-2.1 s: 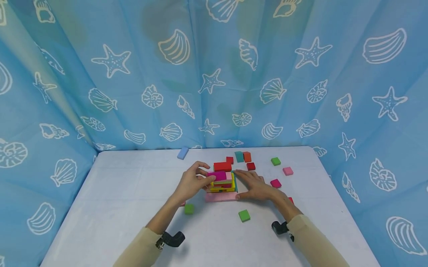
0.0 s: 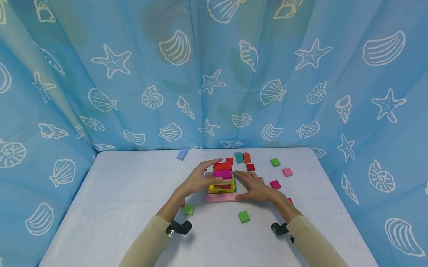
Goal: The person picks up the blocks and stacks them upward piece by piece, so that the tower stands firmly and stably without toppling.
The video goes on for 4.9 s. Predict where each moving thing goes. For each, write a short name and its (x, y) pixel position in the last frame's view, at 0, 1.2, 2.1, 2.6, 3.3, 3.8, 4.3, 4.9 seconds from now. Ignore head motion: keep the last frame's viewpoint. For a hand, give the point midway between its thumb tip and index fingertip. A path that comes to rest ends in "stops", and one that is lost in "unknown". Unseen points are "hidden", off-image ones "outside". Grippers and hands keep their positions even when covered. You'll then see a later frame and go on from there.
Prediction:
light pink square block: (183, 203) (183, 203) (183, 203) (182, 198) (213, 164) (225, 163) stops
left hand: (225, 168) (227, 168) (195, 187) (187, 196) (217, 164) (228, 163) stops

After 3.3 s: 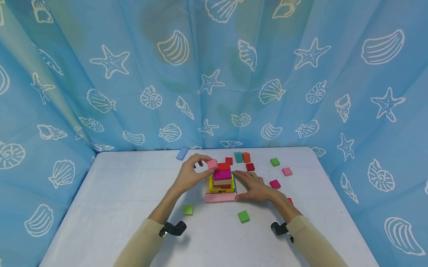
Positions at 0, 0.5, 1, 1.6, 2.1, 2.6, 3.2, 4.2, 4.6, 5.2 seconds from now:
magenta rectangular block: (222, 175) (222, 175) (222, 175) (222, 175) (222, 175) (225, 179) (205, 213) (201, 211) (201, 207) (213, 178)
light pink square block: (212, 164) (224, 163) stops
left hand: (216, 164) (227, 163) (228, 164) (228, 164) (227, 159) (245, 189) (237, 182) (204, 208) (205, 204) (214, 177)

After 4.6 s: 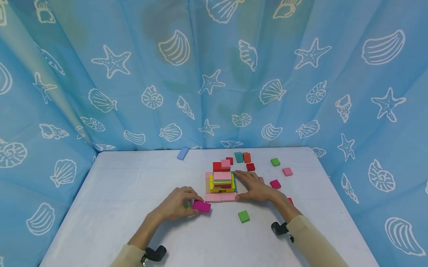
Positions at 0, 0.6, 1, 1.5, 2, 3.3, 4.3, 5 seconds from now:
magenta rectangular block: (201, 207) (213, 178) (218, 176) (219, 174) (221, 174) stops
lime green square block: (187, 205) (187, 205) (187, 205) (187, 205) (187, 205) (186, 208) (214, 162) (216, 163)
left hand: (205, 204) (214, 177) (218, 173) (218, 170) (220, 168) (192, 206) (217, 162) (220, 163)

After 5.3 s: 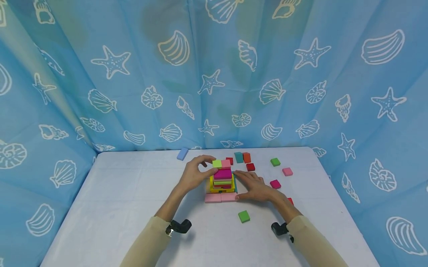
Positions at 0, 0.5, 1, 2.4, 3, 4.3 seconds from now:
green square block: (244, 216) (244, 216) (244, 216) (222, 175) (226, 172) (227, 172)
left hand: (220, 163) (220, 166) (247, 213) (224, 176) (229, 173) (213, 167)

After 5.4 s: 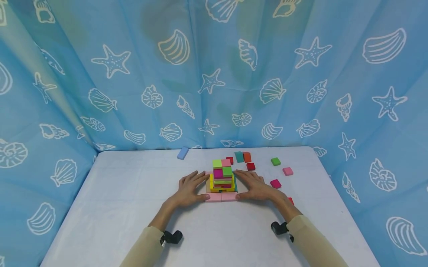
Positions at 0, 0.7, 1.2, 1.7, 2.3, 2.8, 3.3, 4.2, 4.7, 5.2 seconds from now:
red square block: (251, 166) (251, 166) (251, 166) (238, 152) (219, 171) stops
right hand: (237, 183) (251, 163) (253, 165) (241, 153) (223, 171) (222, 172) (218, 173) (228, 166) (270, 157) (277, 161)

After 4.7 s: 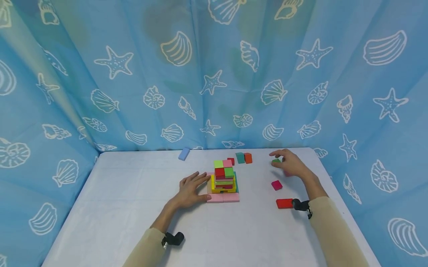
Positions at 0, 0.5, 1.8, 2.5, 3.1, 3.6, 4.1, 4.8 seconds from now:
green square block: (276, 162) (277, 163) (227, 161) stops
pink square block: (289, 172) (289, 172) (289, 172) (289, 172) (289, 172) (289, 172) (279, 167) (241, 163)
right hand: (271, 158) (278, 162) (230, 162) (230, 162) (262, 156) (285, 171) (276, 166) (242, 164)

